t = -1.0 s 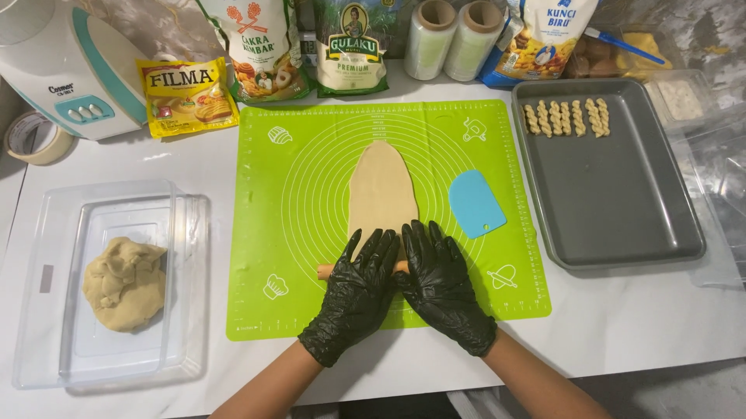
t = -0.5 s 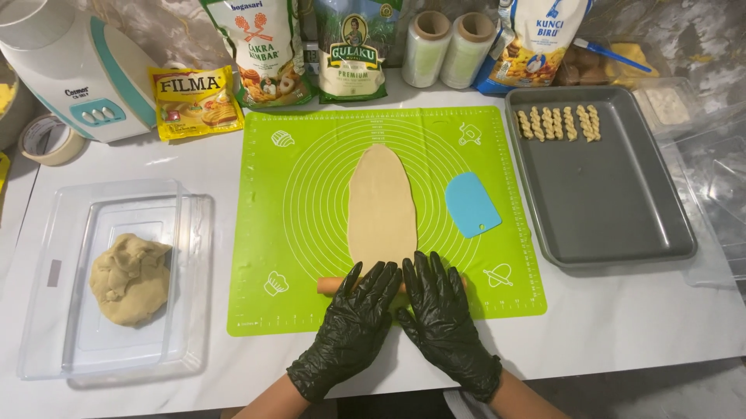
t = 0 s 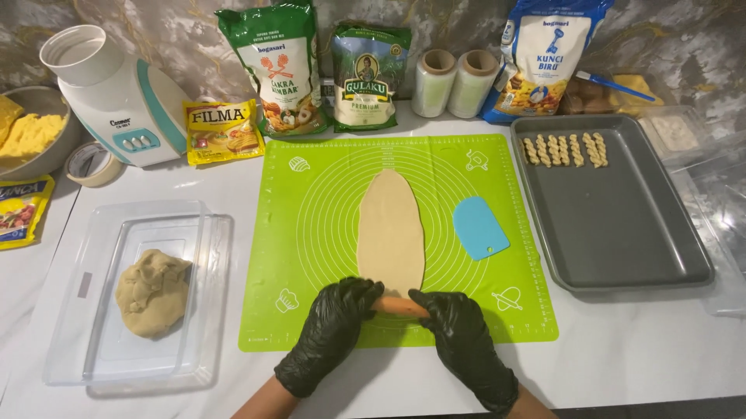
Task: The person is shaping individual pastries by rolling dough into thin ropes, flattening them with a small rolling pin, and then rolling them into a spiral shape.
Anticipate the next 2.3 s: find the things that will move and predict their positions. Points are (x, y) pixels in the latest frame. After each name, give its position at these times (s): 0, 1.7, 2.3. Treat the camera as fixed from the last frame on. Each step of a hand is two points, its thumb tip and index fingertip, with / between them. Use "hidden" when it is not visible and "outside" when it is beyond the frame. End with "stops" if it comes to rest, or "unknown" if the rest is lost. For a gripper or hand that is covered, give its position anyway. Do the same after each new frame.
small wooden rolling pin: (397, 306) (384, 283) (379, 311)
left hand: (367, 303)/(381, 286) (360, 251)/(361, 220) (350, 309)/(350, 273)
right hand: (428, 313)/(414, 292) (437, 301)/(383, 271) (385, 333)/(367, 305)

